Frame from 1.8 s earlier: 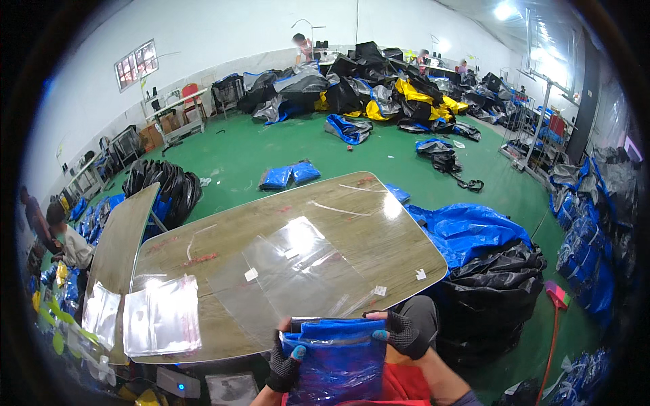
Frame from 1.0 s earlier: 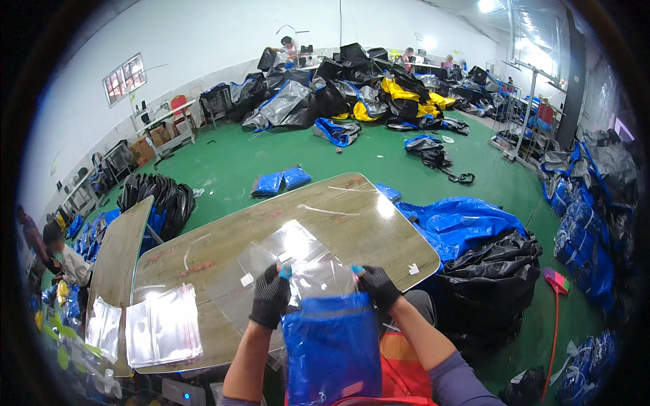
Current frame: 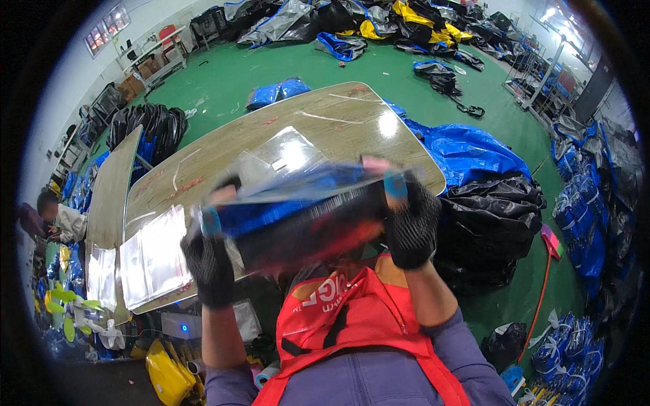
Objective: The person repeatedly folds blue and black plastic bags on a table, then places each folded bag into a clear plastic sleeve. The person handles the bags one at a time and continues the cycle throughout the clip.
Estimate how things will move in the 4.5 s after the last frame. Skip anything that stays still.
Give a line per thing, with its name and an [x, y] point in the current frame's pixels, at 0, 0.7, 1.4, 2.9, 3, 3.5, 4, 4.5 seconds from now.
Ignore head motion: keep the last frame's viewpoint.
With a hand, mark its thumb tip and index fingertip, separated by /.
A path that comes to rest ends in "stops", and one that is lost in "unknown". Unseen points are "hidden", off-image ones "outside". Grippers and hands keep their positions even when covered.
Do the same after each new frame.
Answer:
folded blue and black bag in clear sleeve: [305, 218] [331, 283] [354, 264] [299, 296] [302, 293] [237, 89] [238, 103] [239, 117]
large blue and black plastic bag: [475, 171] [475, 171] [475, 171] [475, 171] [476, 167] [469, 161] [357, 170] [321, 222]
left hand: [220, 207]/[236, 194] [250, 213]/[266, 214] [281, 201]/[285, 201] [283, 259]/[276, 241] [294, 263]/[289, 243] [231, 152]/[238, 146] [233, 161]/[259, 160] [222, 230]/[221, 231]
right hand: [382, 178]/[366, 164] [353, 194]/[353, 196] [303, 176]/[306, 172] [451, 192]/[451, 183] [459, 188]/[463, 180] [458, 171]/[464, 175] [420, 319]/[413, 315] [403, 188]/[421, 182]

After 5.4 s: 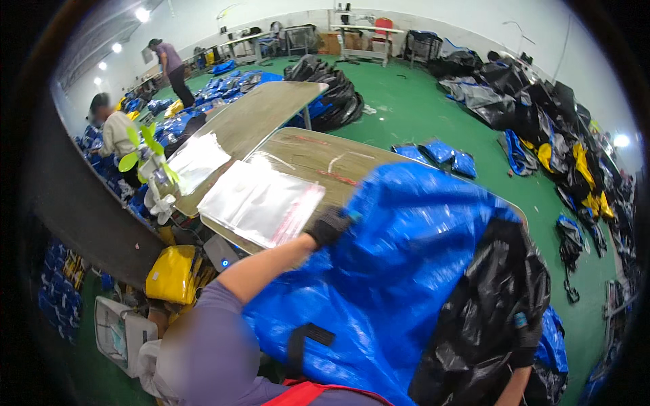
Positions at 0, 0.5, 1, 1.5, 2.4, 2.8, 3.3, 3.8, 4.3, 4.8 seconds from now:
large blue and black plastic bag: [416, 289] [418, 289] [387, 275] [384, 268] [412, 293] [411, 290] [411, 296] [419, 286] [401, 281] [415, 281]
left hand: [355, 221]/[347, 224] [353, 229]/[355, 201] [447, 386]/[473, 368] [411, 321]/[421, 291] [438, 299]/[458, 282] [451, 312]/[466, 284] outside [381, 176]/[362, 180] [338, 151]/[327, 150] [404, 302]/[426, 280]
right hand: [523, 320]/[531, 309] [511, 315]/[539, 288] [491, 235]/[494, 225] [483, 298]/[493, 280] [493, 328]/[500, 337] [509, 316]/[503, 318] [492, 287]/[504, 268] [477, 301]/[501, 283] [504, 309]/[515, 291] [493, 230]/[503, 227]

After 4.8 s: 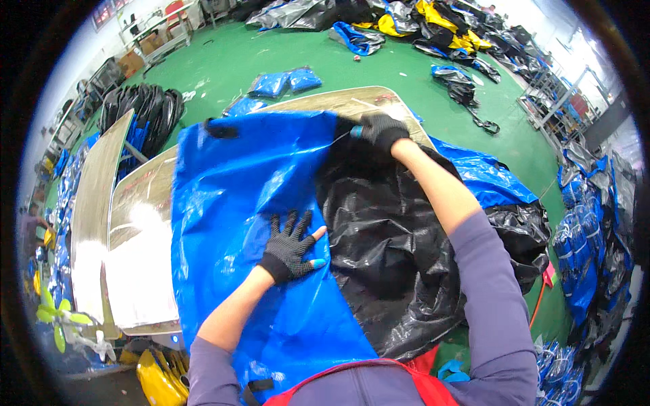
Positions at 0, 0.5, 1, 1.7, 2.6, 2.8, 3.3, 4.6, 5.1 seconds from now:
large blue and black plastic bag: [310, 239] [321, 261] [331, 272] [327, 272] [349, 256] [330, 247] [319, 247] [342, 236] [345, 245]
left hand: [316, 265]/[320, 230] [340, 226]/[335, 201] [205, 199]/[202, 179] [236, 217]/[216, 193] [391, 280]/[405, 244] [293, 277]/[312, 259] [185, 331]/[182, 317] [352, 243]/[367, 212] [377, 276]/[390, 256]
right hand: [356, 131]/[368, 119] [328, 213]/[341, 203] [371, 247]/[346, 228] [395, 209]/[390, 185] [418, 289]/[415, 274] [399, 221]/[403, 219] [396, 220]/[402, 216] [393, 273]/[390, 265] [384, 224]/[386, 207]

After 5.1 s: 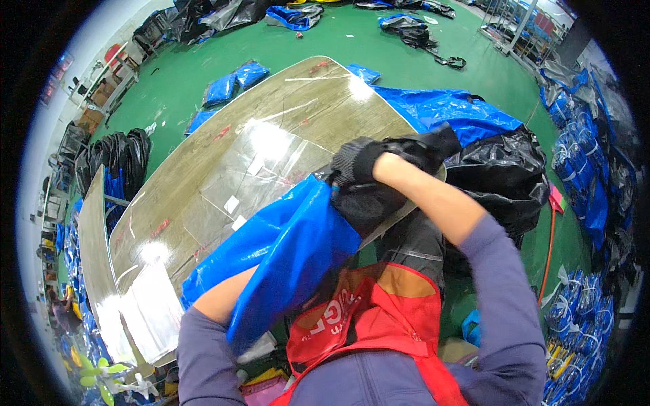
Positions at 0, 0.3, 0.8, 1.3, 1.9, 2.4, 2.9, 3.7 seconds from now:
large blue and black plastic bag: [310, 228] [309, 221] [305, 226] [308, 221] [312, 213] [313, 211] [283, 230] [276, 242]
left hand: [352, 251]/[361, 226] [238, 290]/[242, 270] [201, 289]/[199, 289] [316, 229]/[301, 196] [339, 222]/[319, 184] [364, 208]/[340, 171] [378, 203]/[364, 168] [222, 263]/[191, 251]
right hand: [342, 196]/[344, 177] [337, 179]/[350, 163] [336, 176]/[358, 162] [326, 190]/[315, 162] [345, 197]/[335, 179] [448, 160]/[460, 157] [327, 212]/[325, 166] [285, 220]/[291, 180]

